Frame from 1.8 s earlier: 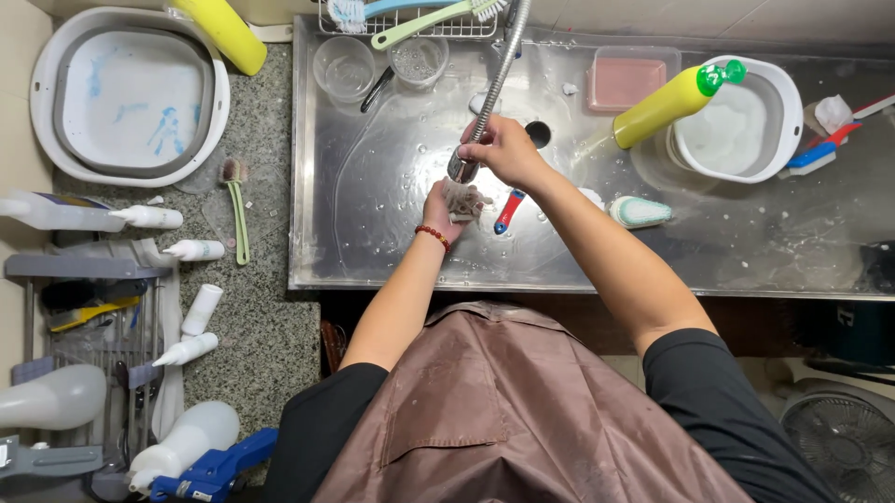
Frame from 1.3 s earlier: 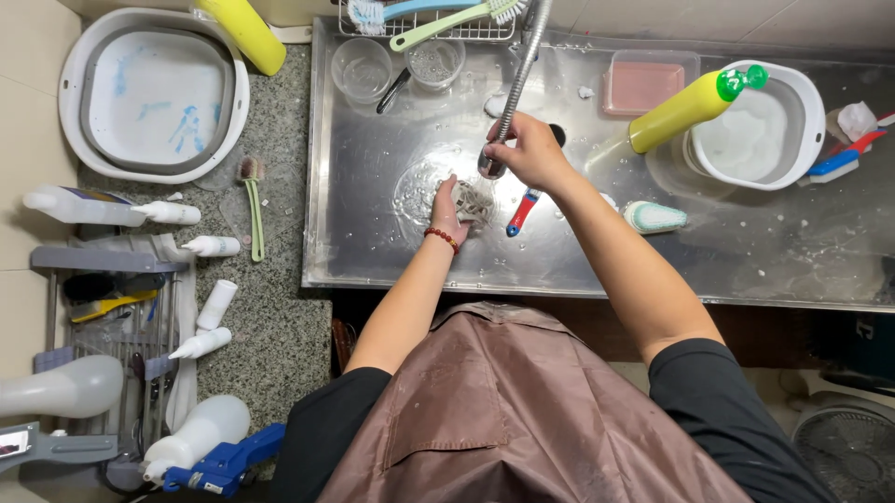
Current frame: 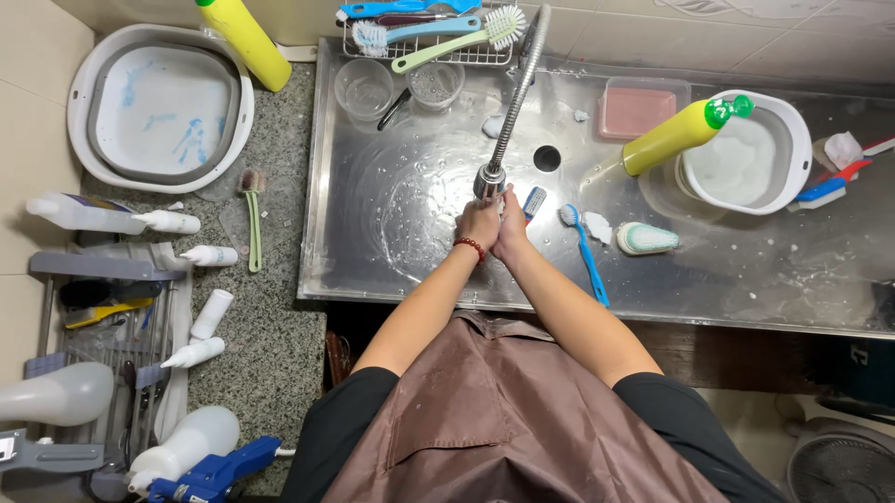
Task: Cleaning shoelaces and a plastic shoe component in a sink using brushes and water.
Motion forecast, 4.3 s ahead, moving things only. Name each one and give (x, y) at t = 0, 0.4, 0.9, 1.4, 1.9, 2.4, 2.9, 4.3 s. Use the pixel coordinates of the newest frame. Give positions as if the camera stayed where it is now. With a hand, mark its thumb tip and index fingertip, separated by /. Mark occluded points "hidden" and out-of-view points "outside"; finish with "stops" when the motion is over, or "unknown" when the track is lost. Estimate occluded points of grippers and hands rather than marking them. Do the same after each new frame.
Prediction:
flat white shoelace: hidden hidden (472, 225) (488, 229) (477, 234) (460, 221) (480, 234) (384, 230)
tangled white shoelace: hidden hidden (472, 225) (488, 229) (477, 234) (460, 221) (480, 234) (384, 230)
red and blue scrub brush: (533, 204) (533, 204) (533, 204) (533, 204) (533, 204) (533, 204) (533, 204) (486, 241)
left hand: (497, 197)/(493, 205) (485, 201)/(482, 209) (465, 185)/(471, 180) (487, 209)/(491, 204) (473, 188)/(480, 196) (450, 192)/(471, 196) (469, 199)/(479, 198) (380, 230)/(368, 221)
right hand: (502, 184)/(479, 190) (488, 181)/(480, 184) (475, 200)/(468, 196) (496, 191)/(494, 196) (491, 188)/(466, 194) (462, 206)/(460, 212) (497, 197)/(498, 187) (481, 228)/(486, 216)

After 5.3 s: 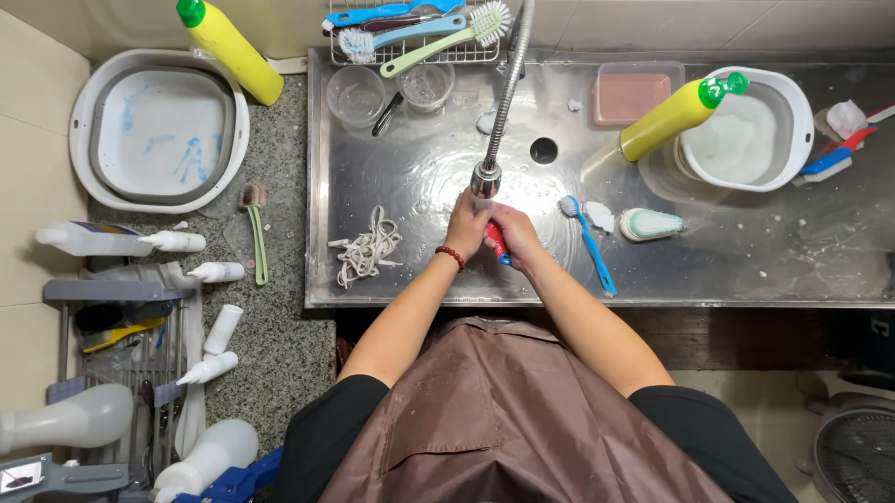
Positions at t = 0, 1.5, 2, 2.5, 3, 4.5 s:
flat white shoelace: (366, 250) (366, 250) (366, 250) (366, 250) (366, 250) (403, 211)
red and blue scrub brush: (495, 239) (488, 217) (488, 217) (490, 228) hidden hidden
left hand: (488, 203)/(484, 190) (467, 206)/(472, 197) (477, 184)/(485, 184) (462, 193)/(468, 201) (441, 224)/(438, 227) (394, 200)/(386, 195)
right hand: (491, 205)/(481, 213) (488, 216)/(485, 201) (483, 227)/(479, 217) (479, 213)/(475, 216) (477, 101)/(503, 81) (386, 239)/(373, 182)

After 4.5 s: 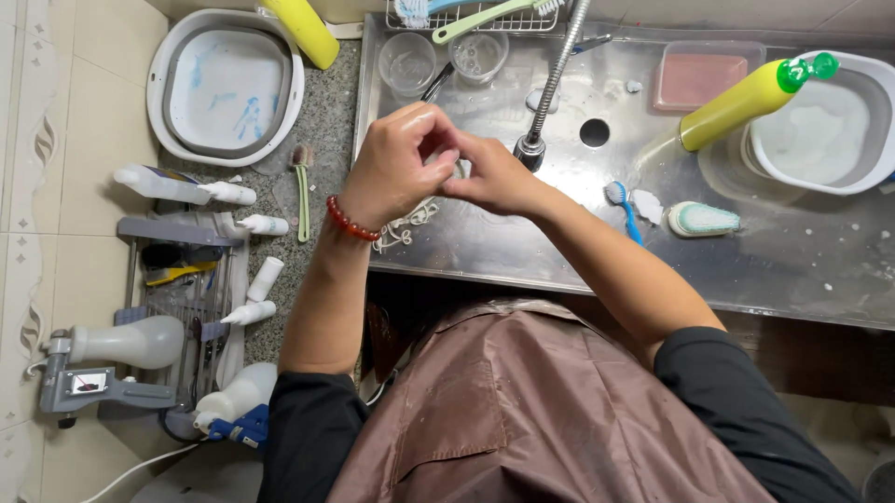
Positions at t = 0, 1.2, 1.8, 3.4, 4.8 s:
flat white shoelace: (456, 168) (500, 114) (490, 110) (401, 129) (436, 137)
left hand: (451, 150)/(444, 143) (490, 147)/(504, 143) (489, 41)/(509, 6) unknown
right hand: (437, 192)/(431, 132) (517, 88)/(513, 93) (497, 207)/(480, 178) (535, 228)/(528, 229) (512, 184)/(500, 180)

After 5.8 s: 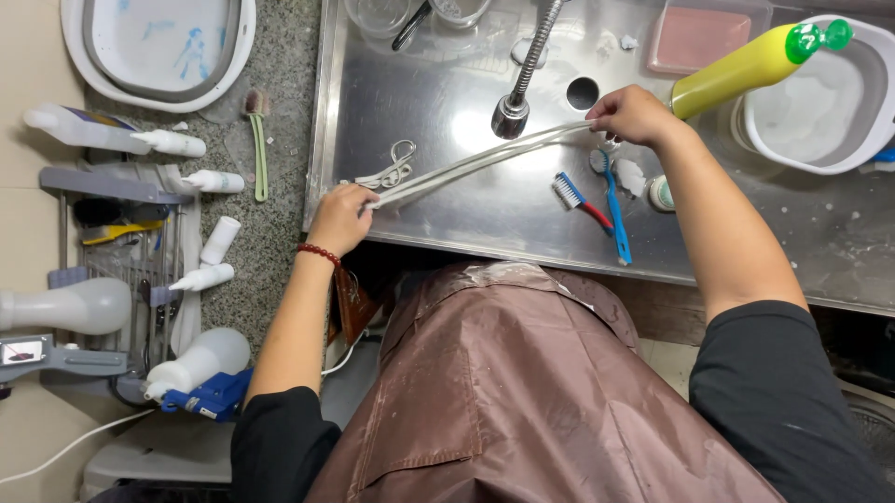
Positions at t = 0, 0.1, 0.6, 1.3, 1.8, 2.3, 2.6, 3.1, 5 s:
flat white shoelace: (478, 161) (479, 164) (481, 171) (487, 170) (487, 166) (486, 167) (490, 166) (512, 157) (634, 94)
left hand: (369, 206)/(373, 193) (371, 222)/(379, 219) (352, 218)/(365, 215) (353, 207)/(355, 207) (350, 211)/(353, 207) (353, 207)/(354, 204) (352, 206)/(351, 202) (366, 209)/(366, 204) (547, 203)/(547, 201)
right hand: (594, 124)/(592, 126) (593, 120)/(591, 121) (596, 125)/(600, 124) (625, 136)/(624, 129) (629, 141)/(627, 130) (625, 143)/(632, 130) (638, 130)/(645, 124) (671, 103)/(675, 98) outside

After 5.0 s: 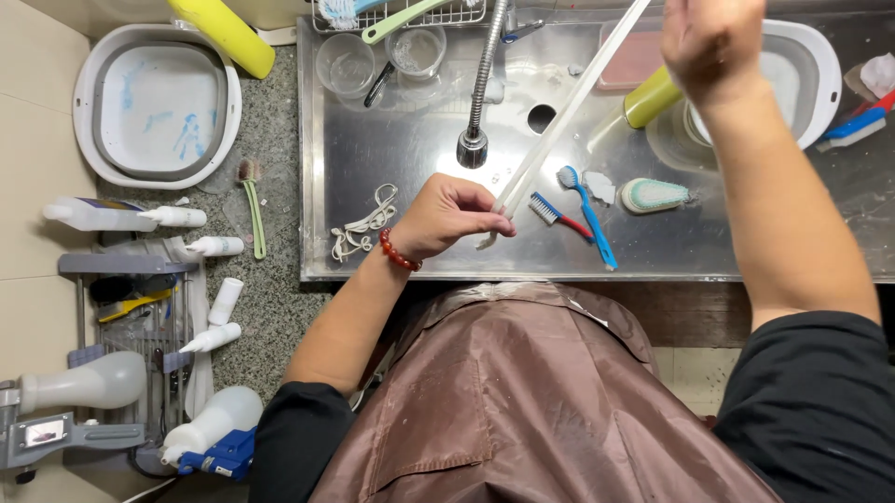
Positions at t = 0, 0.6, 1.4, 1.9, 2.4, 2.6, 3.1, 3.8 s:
flat white shoelace: (566, 115) (498, 141) (471, 191) (433, 191) (441, 193) (435, 191) (441, 186) (441, 186)
red and blue scrub brush: (559, 217) (559, 217) (559, 217) (559, 217) (559, 217) (547, 216) (546, 210) (746, 115)
left hand: (502, 219)/(503, 218) (499, 114)/(510, 96) (469, 156)/(469, 143) (390, 150)/(384, 145) (387, 147)/(381, 143) (405, 166)/(401, 162) (404, 193)/(395, 190) (441, 228)/(438, 221)
right hand: (676, 8)/(666, 10) (475, 200)/(464, 194) (483, 222)/(475, 223) (500, 222)/(494, 217) (519, 218)/(514, 224) (542, 220)/(545, 216) (551, 222)/(549, 217) (751, 119)/(750, 116)

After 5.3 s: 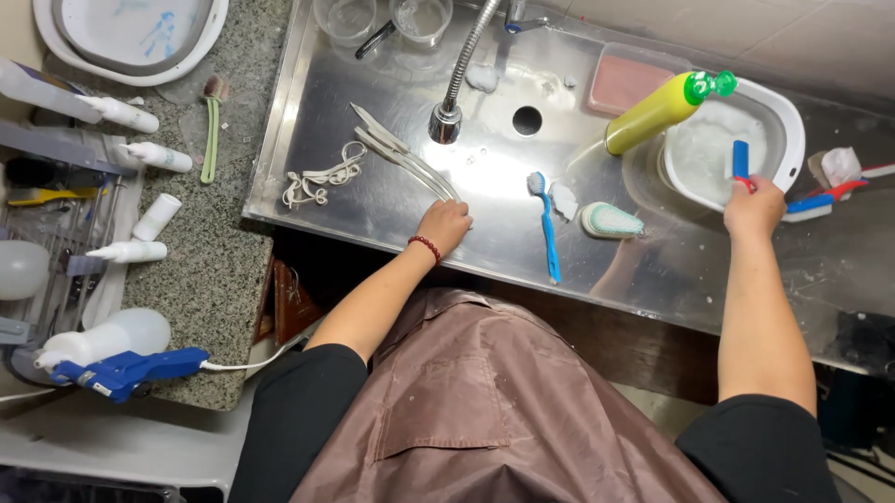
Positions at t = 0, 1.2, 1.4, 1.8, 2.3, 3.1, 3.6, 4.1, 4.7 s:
flat white shoelace: (408, 158) (566, 118) (619, 105) (498, 189) (486, 201) (488, 198) (487, 191) (484, 192) (480, 195)
red and blue scrub brush: (743, 170) (770, 204) (767, 204) (739, 185) (730, 181) (419, 229) (427, 217) stops
right hand: (739, 179)/(751, 174) (760, 214)/(772, 209) (757, 216)/(770, 211) (736, 194)/(750, 184) (730, 190)/(742, 179) (427, 237)/(428, 225) (436, 229)/(437, 217) (433, 231)/(435, 222) (442, 226)/(444, 215)

